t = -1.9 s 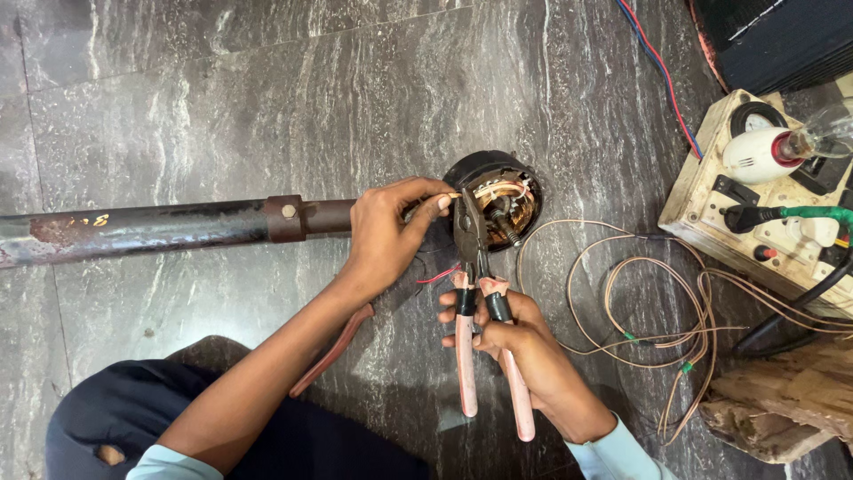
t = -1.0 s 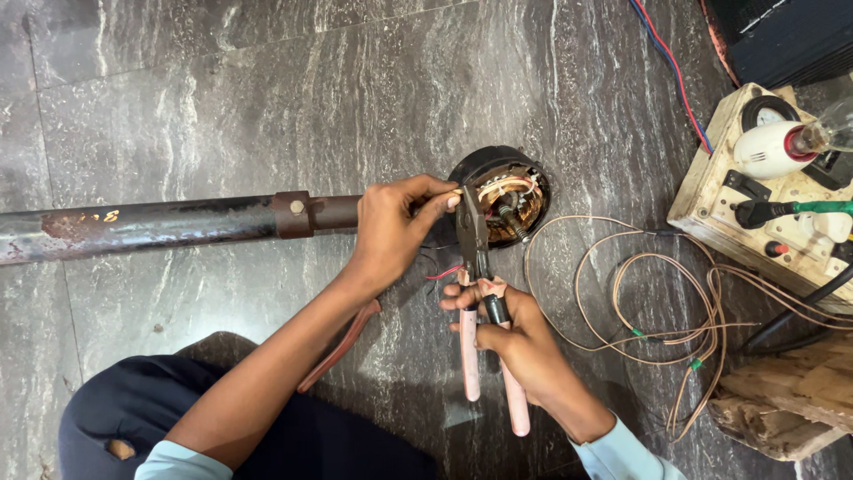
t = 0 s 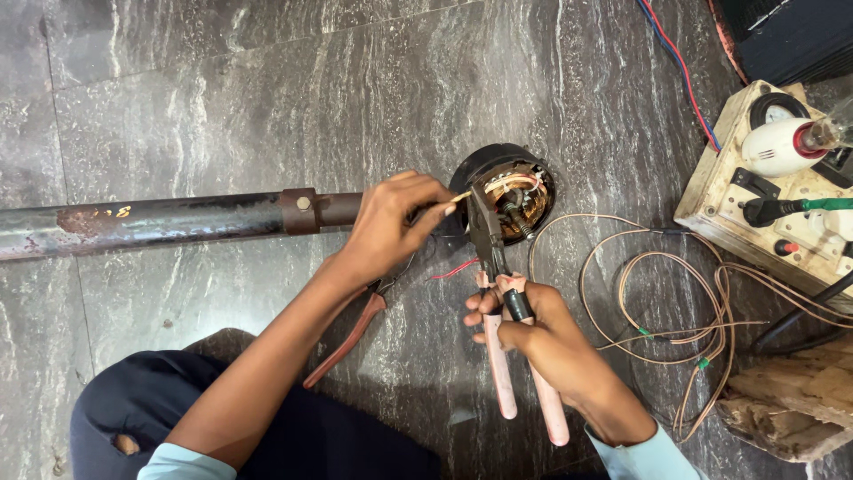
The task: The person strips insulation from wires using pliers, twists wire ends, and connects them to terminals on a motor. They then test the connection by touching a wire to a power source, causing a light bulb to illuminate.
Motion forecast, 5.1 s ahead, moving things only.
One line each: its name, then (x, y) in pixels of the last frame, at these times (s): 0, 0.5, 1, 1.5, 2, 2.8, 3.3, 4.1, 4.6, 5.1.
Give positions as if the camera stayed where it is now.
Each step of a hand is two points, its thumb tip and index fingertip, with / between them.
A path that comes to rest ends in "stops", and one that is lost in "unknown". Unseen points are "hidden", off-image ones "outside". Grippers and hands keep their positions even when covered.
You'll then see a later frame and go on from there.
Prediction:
pink-handled pliers with black tape: (504, 299) (504, 296) (498, 292) (494, 293) (496, 288) (488, 293) stops
left hand: (448, 209)/(447, 201) (448, 211)/(449, 203) (446, 203)/(447, 200) (446, 204)/(448, 198) (447, 195)/(446, 201) (441, 203)/(448, 189) (438, 205)/(448, 192) (451, 211)/(447, 200) (433, 200)/(435, 201) (438, 198)/(436, 206)
right hand: (508, 338)/(487, 313) (503, 334)/(488, 311) (498, 327)/(482, 310) (489, 319)/(474, 302) (498, 322)/(485, 302) (477, 319)/(475, 305) (485, 333)/(463, 277) (488, 318)/(472, 284) (481, 327)/(461, 287) (482, 315)/(466, 292)

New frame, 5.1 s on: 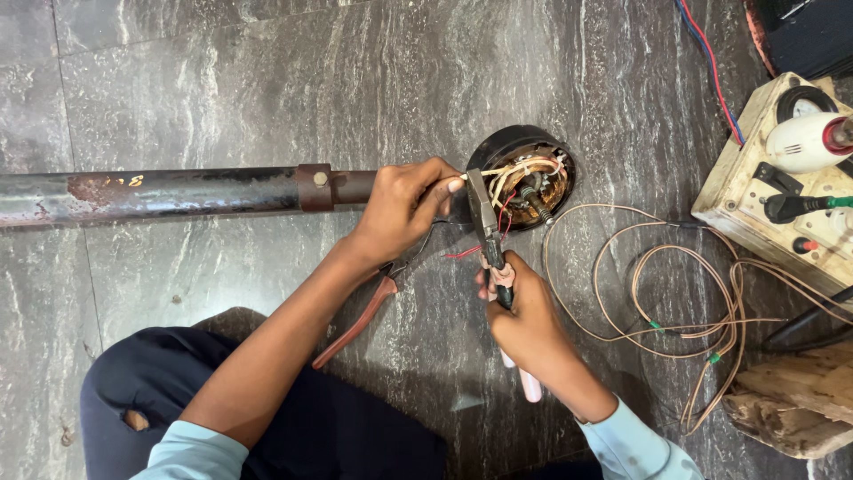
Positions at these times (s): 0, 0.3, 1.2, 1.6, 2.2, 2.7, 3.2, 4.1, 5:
left hand: (456, 182)/(453, 190) (454, 180)/(456, 188) (467, 188)/(466, 183) (457, 192)/(465, 178) (457, 188)/(464, 178) (453, 186)/(465, 177) (468, 182)/(468, 188) (457, 171)/(467, 174) (457, 182)/(471, 177)
right hand: (495, 303)/(479, 279) (481, 302)/(475, 283) (491, 303)/(477, 274) (495, 320)/(492, 293) (498, 323)/(491, 293) (498, 313)/(480, 281) (494, 315)/(493, 291) (464, 302)/(458, 265) (492, 287)/(490, 265)

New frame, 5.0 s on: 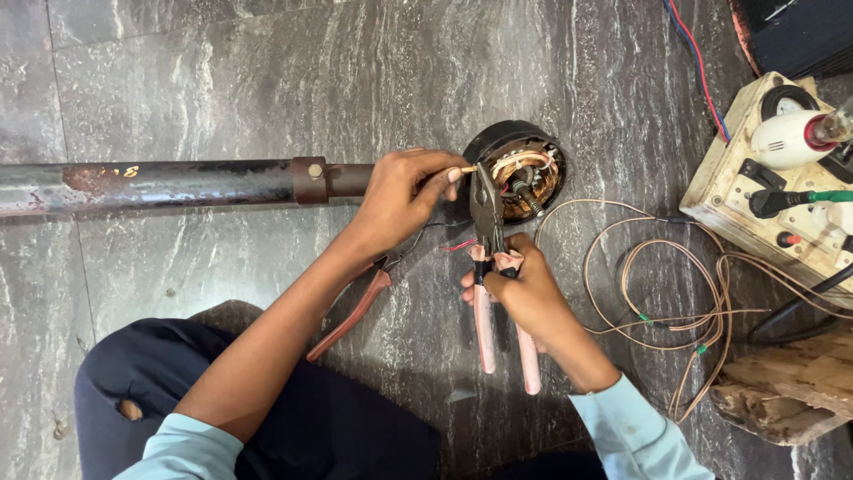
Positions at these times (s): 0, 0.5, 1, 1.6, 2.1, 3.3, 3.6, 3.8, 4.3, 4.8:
pink-handled pliers with black tape: (496, 269) (490, 270) (488, 270) (486, 271) (489, 270) (494, 261) (494, 262) (496, 268) (492, 317) (501, 309)
wire with cream sleeve: (458, 172) (459, 177) (457, 170) (460, 171) (458, 171) (458, 168) (460, 167) (456, 162) (447, 175) (473, 225)
left hand: (451, 174)/(465, 169) (460, 177)/(458, 176) (457, 173)/(457, 171) (459, 174)/(458, 170) (456, 173)/(458, 171) (456, 168)/(455, 172) (457, 166)/(454, 173) (454, 162)/(452, 167) (436, 173)/(440, 189) (461, 231)/(477, 242)
right hand: (487, 279)/(484, 258) (471, 284)/(466, 266) (470, 296)/(479, 257) (481, 304)/(466, 284) (483, 295)/(481, 286) (486, 288)/(480, 278) (485, 285)/(487, 276) (489, 297)/(475, 284) (471, 292)/(484, 290) (503, 194)/(483, 201)

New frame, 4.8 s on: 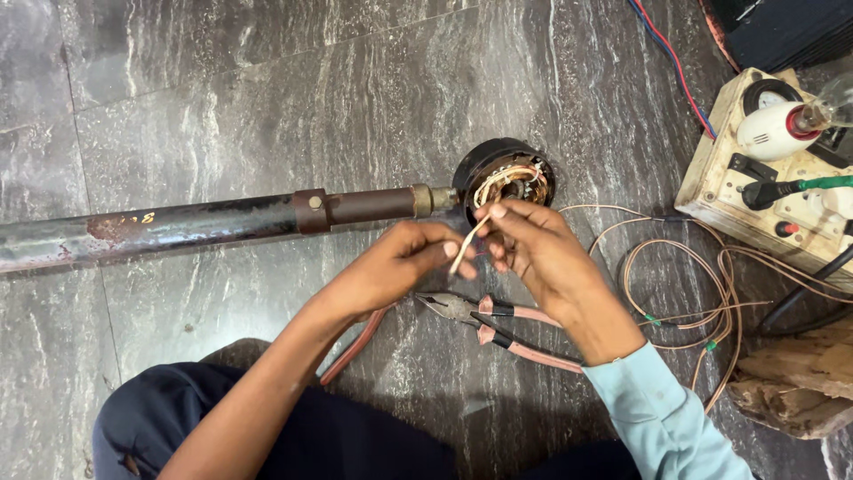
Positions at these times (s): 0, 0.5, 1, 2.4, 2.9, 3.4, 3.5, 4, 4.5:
wire with cream sleeve: (468, 241) (465, 240) (468, 243) (476, 247) (479, 247) (483, 244) (484, 243) stops
left hand: (456, 248)/(473, 258) (452, 263)/(456, 274) (469, 188)/(476, 206) (490, 173)/(496, 183) (491, 179)/(496, 184) (500, 189)/(506, 178) stops
right hand: (495, 209)/(476, 217) (494, 214)/(480, 217) (491, 221)/(474, 226) (495, 232)/(481, 232) (494, 231)/(482, 233) (500, 225)/(487, 234) stops

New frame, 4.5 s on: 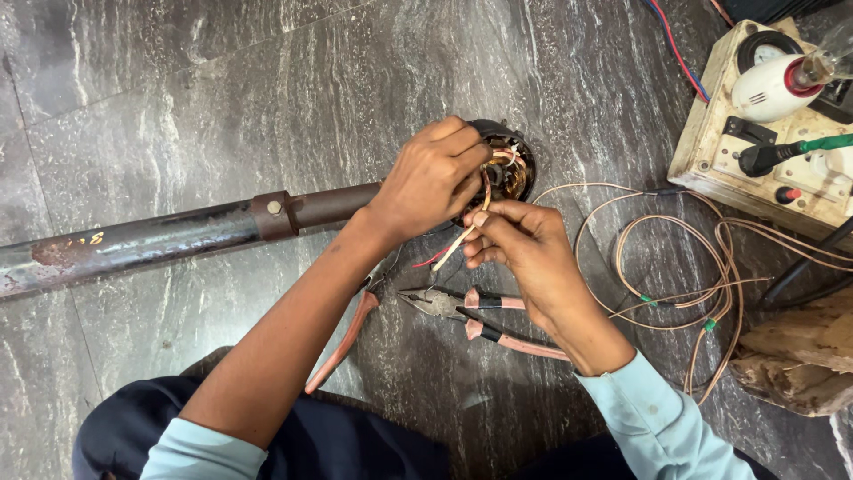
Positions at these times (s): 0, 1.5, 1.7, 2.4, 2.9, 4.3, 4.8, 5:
wire with cream sleeve: (467, 232) (467, 216) (472, 223) (478, 215) (485, 210) (438, 205) stops
left hand: (475, 178)/(477, 162) (482, 189)/(483, 186) (480, 193)/(485, 188) (479, 186)/(472, 194) (481, 180)/(478, 188) (430, 208)/(450, 225) stops
right hand: (478, 215)/(465, 224) (504, 200)/(492, 198) (501, 194)/(492, 190) (494, 190)/(487, 184) (492, 186)/(484, 184) (485, 175)/(482, 172) stops

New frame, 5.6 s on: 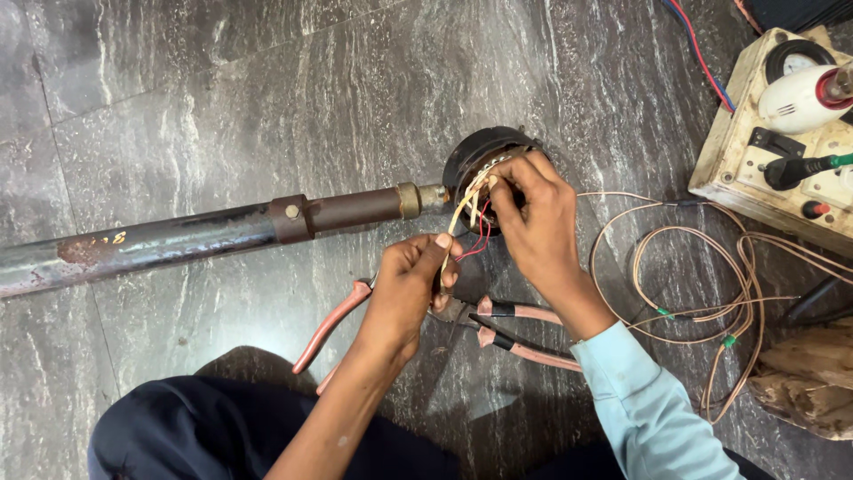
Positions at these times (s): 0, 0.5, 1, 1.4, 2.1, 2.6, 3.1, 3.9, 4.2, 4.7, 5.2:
wire with cream sleeve: (453, 223) (434, 237) (405, 238) (414, 232) (443, 245) (441, 239) (445, 242) (447, 248) (449, 247) (456, 247) (485, 278)
left hand: (445, 238)/(459, 258) (427, 258)/(446, 278) (402, 253)/(419, 272) (407, 256)/(427, 276) (432, 267)/(439, 293) (425, 255)/(435, 280) (428, 257)/(438, 284) (433, 261)/(430, 286) (435, 262)/(434, 288) (436, 264)/(455, 285) (470, 298)/(485, 326)
right hand: (499, 181)/(498, 179) (495, 177)/(494, 175) (487, 185)/(489, 176) (478, 198)/(479, 185) (486, 236)/(483, 221) (501, 235)/(500, 227) (507, 237)/(511, 230) (501, 243)/(508, 219) (507, 237)/(514, 224) (528, 226)/(529, 228) (491, 245)/(469, 256)

